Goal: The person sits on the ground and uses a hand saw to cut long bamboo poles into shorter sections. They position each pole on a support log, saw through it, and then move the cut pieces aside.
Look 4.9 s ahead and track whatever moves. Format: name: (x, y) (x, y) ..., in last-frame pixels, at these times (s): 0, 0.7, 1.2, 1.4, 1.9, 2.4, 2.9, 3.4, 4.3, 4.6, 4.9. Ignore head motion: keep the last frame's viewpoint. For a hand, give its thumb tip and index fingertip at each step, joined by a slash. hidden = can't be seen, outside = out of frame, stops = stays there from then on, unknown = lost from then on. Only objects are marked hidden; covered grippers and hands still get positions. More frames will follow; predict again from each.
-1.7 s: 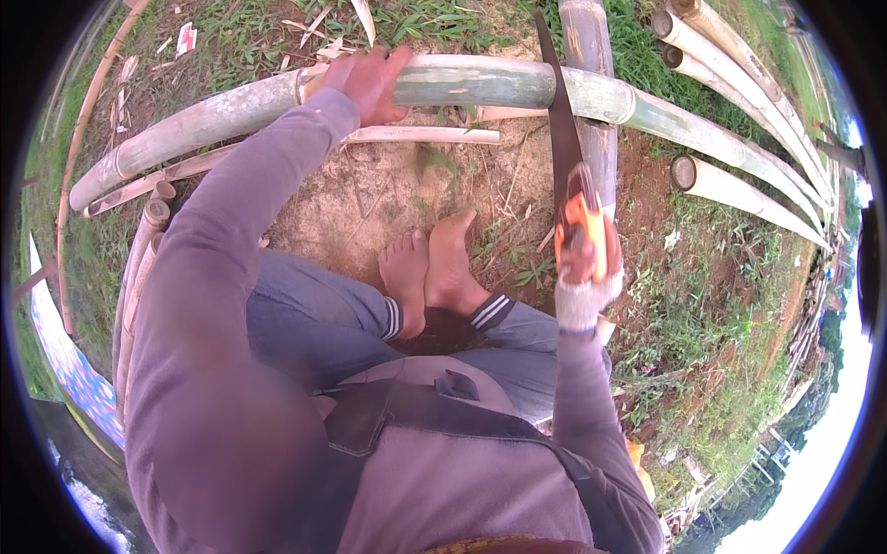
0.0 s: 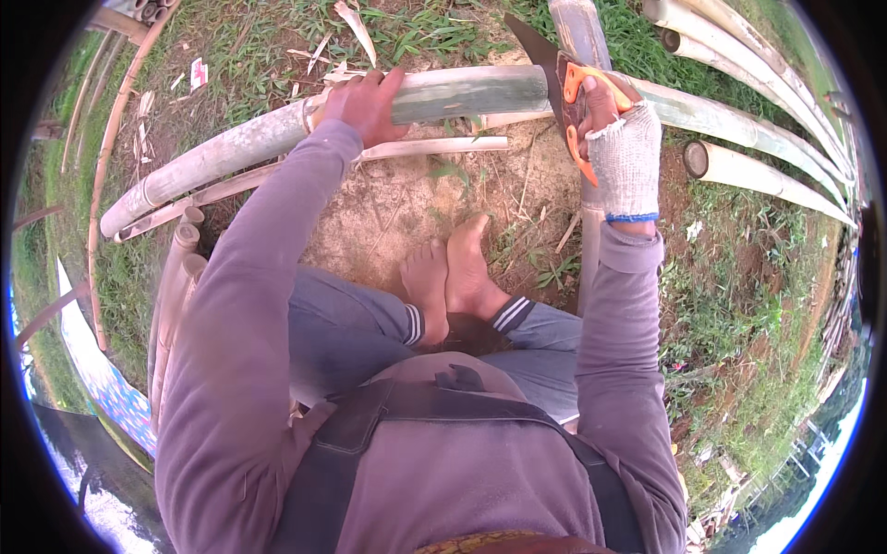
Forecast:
hand saw with orange handle: (565, 91) (577, 168) (565, 125) (589, 222) (582, 218) (562, 153) (555, 105) (555, 85) (568, 240) (552, 91) (565, 227)
right hand: (584, 84)/(579, 78) (613, 221)/(620, 196) (592, 163)/(594, 145) (615, 295)/(623, 265) (614, 288)/(618, 256) (591, 213)/(594, 188) (578, 155)/(583, 140) (572, 135)/(578, 122) (577, 312)/(590, 277) (567, 149)/(576, 133) (567, 292)/(585, 264)

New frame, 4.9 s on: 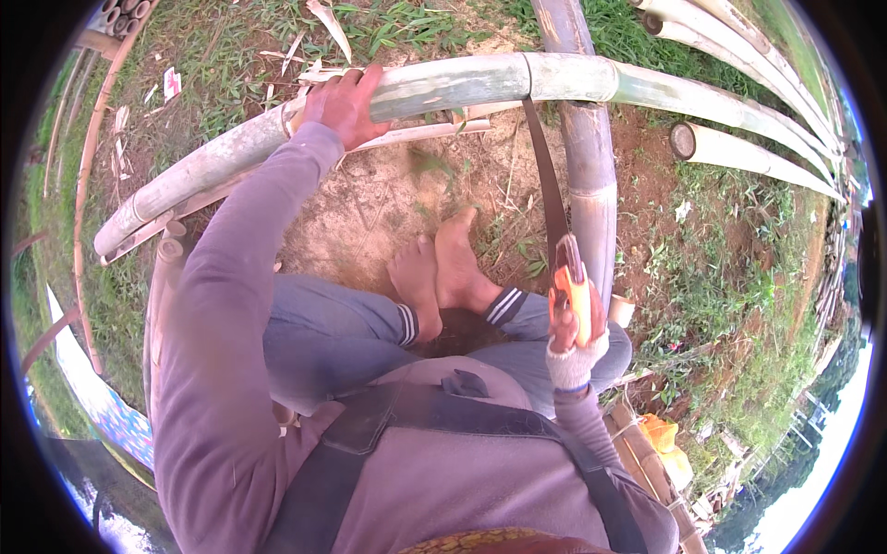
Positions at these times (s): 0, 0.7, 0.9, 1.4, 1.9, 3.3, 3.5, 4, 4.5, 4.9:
hand saw with orange handle: (557, 222) (534, 123) (522, 114) (514, 84) (514, 93) (522, 181) (520, 193) stops
thick green bamboo section: (288, 123) (305, 113) (305, 112) (315, 102) (318, 99) (303, 125) (269, 160) (199, 236) (190, 228) (163, 432)
left hand: (383, 125)/(376, 74) (382, 124)/(375, 67) (376, 121)/(371, 62) (368, 120)/(369, 60) (369, 121)/(369, 64) (360, 143)/(360, 78) (355, 176)/(363, 102) (138, 222)/(154, 239) (141, 240)/(159, 223) (141, 458)/(146, 438)
right hand: (562, 288)/(579, 259) (550, 192)/(563, 169) (537, 170)/(556, 151) (527, 138)/(544, 125) (526, 150)/(544, 132) (524, 259)/(550, 232) (546, 216)/(568, 180) (634, 200)/(574, 138) (671, 108)/(593, 83) (272, 216)/(276, 117)

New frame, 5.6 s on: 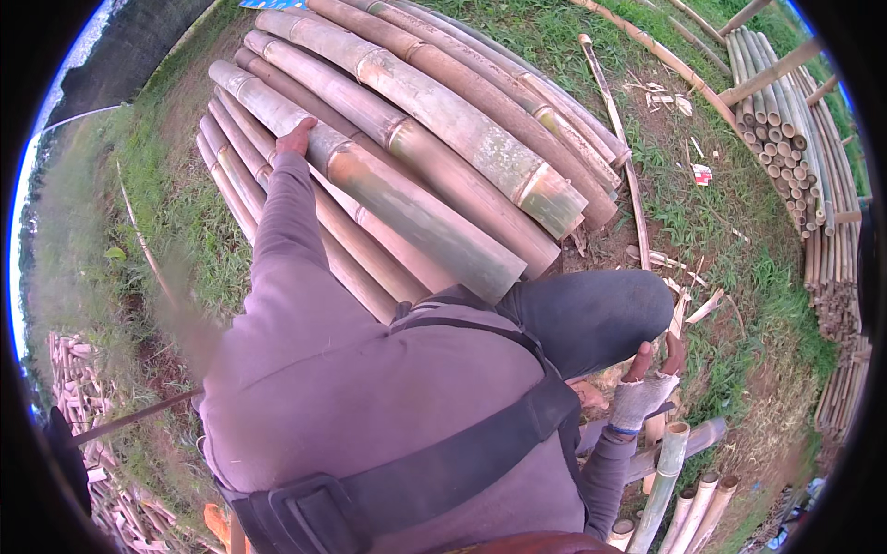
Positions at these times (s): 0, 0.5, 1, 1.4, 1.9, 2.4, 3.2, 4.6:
hand saw with orange handle: (588, 438) (619, 419) (603, 427) (603, 427) (602, 429) (600, 429) (596, 423) (600, 429)
thick green bamboo section: (340, 159) (334, 186) (286, 217) (286, 220) (260, 228) (255, 214) hidden hidden
long green bamboo pole: (663, 488) (663, 488) (663, 488) (663, 488) (663, 488) (663, 488) (663, 488) (701, 493)
left hand: (316, 119)/(289, 138) (321, 140)/(280, 163) (293, 173)/(277, 196) (308, 204)/(259, 221) (292, 224)/(244, 227) (293, 222)/(244, 228) (683, 322)/(694, 319) (671, 195)/(689, 208)
right hand: (647, 344)/(671, 334) (595, 413)/(600, 417) (560, 428)/(562, 433) (555, 426)/(554, 431) (553, 425)/(554, 429) (546, 427)/(548, 431) (549, 421)/(544, 426) (665, 496)/(671, 466)

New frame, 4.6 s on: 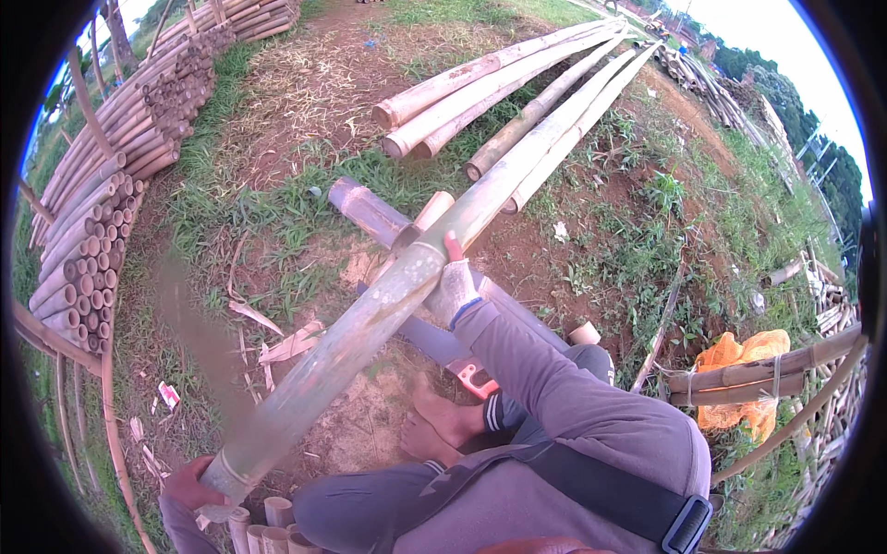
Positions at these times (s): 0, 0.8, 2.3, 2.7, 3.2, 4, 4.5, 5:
long green bamboo pole: (423, 263) (358, 287) (311, 327) (311, 327) (311, 327) (311, 327) (311, 327) (403, 241)
thin bamboo measuring stick: (282, 416) (282, 416) (243, 420) (243, 408) (246, 410) (242, 400) (257, 384) (276, 363)
left hand: (228, 503)/(211, 452) (226, 448)/(200, 416) (308, 408)/(287, 400) (301, 390)/(285, 383) (300, 382)/(285, 375) (291, 377)/(275, 367) (326, 349)/(304, 316) (364, 339)/(338, 291)
right hand: (450, 235)/(416, 242) (444, 416)/(442, 399) (409, 318)/(385, 305) (402, 308)/(379, 296) (392, 299)/(373, 282) (385, 299)/(368, 282) (369, 296)/(353, 278) (423, 357)/(422, 340)

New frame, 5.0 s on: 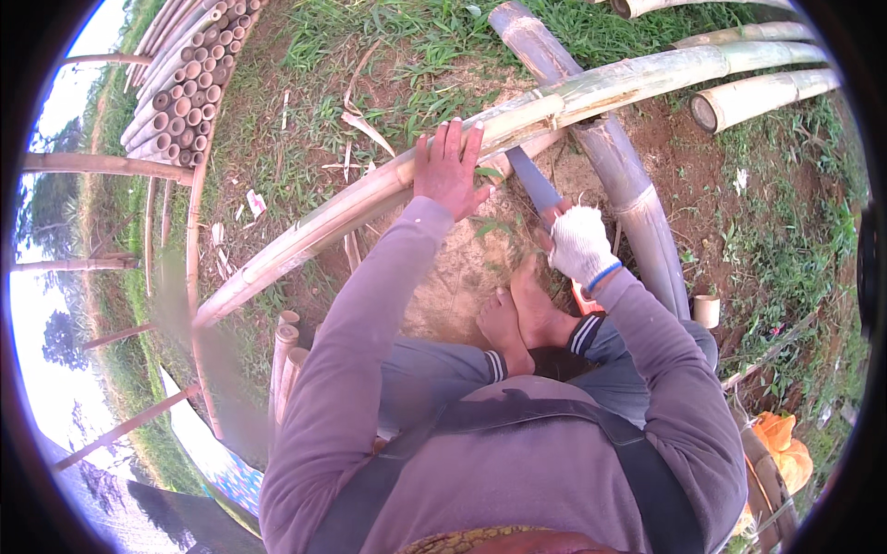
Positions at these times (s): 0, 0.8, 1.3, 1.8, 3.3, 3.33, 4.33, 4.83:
hand saw with orange handle: (545, 198) (582, 238) (698, 214) (625, 171) (595, 138) (598, 134) (582, 157) (562, 105)
long green bamboo pole: (575, 97) (585, 99) (587, 97) (593, 96) (556, 118) (556, 118) (508, 127) (503, 127)
thin bamboo measuring stick: (381, 183) (422, 181) (427, 175) (435, 168) (394, 271) (400, 273) (340, 283) (340, 283)
left hand: (488, 190)/(474, 126) (496, 168)/(496, 103) (487, 158)/(493, 101) (491, 159)/(494, 101) (499, 228)/(504, 192) (502, 223)/(505, 185) (466, 171)/(445, 134) (470, 169)/(454, 130)
right hand: (546, 238)/(553, 218) (617, 317)/(625, 302) (710, 314)/(725, 283) (642, 246)/(656, 218) (622, 200)/(635, 172) (623, 200)/(637, 173) (620, 233)/(635, 204) (595, 155)/(604, 132)

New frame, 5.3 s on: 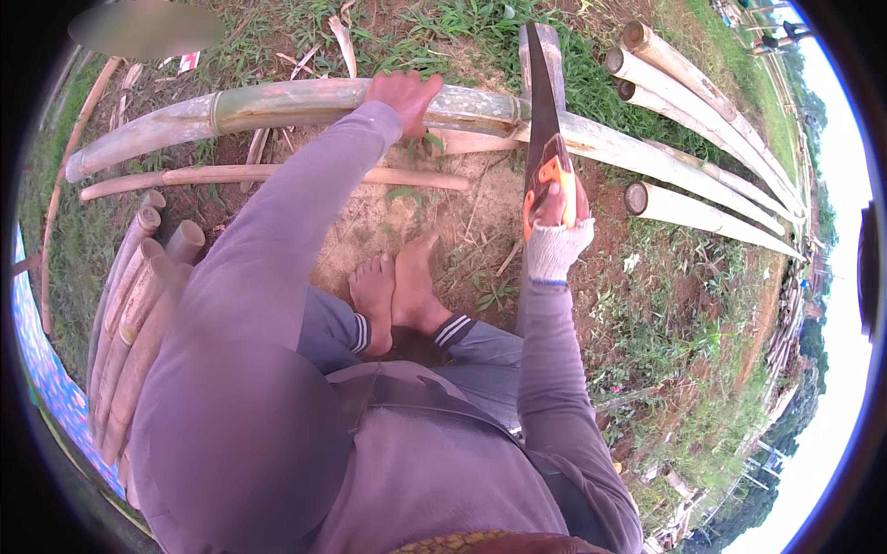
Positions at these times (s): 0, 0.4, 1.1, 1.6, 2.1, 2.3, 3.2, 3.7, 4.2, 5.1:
hand saw with orange handle: (545, 134) (536, 229) (540, 159) (548, 120) (543, 218) (549, 107) (536, 235) (536, 211) (539, 153) (538, 175)
right hand: (555, 193)/(567, 177) (541, 310)/(552, 282) (546, 227)/(555, 212) (569, 159)/(567, 165) (551, 294)/(551, 292) (557, 143)/(561, 145) (536, 310)/(540, 307) (533, 286)/(535, 286) (543, 226)/(548, 219) (555, 242)/(555, 234)

